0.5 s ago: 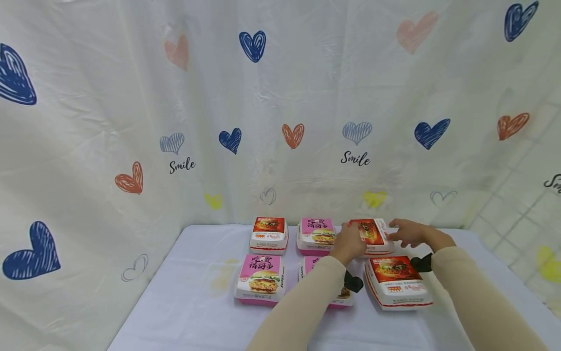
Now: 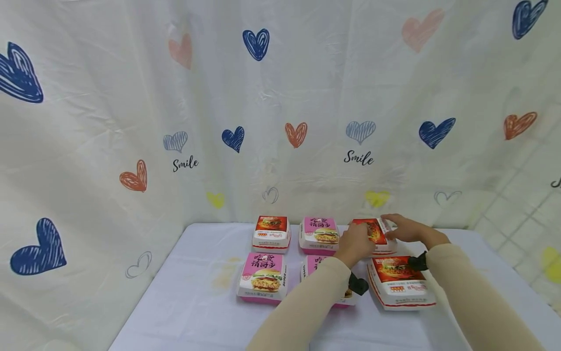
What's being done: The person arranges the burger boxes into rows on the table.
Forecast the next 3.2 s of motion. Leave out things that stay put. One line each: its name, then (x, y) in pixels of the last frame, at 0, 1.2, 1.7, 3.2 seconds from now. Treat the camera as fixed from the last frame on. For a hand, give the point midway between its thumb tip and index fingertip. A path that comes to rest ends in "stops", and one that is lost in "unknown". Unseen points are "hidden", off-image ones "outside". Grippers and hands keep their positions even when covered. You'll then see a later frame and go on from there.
right hand: (393, 228) (399, 234) stops

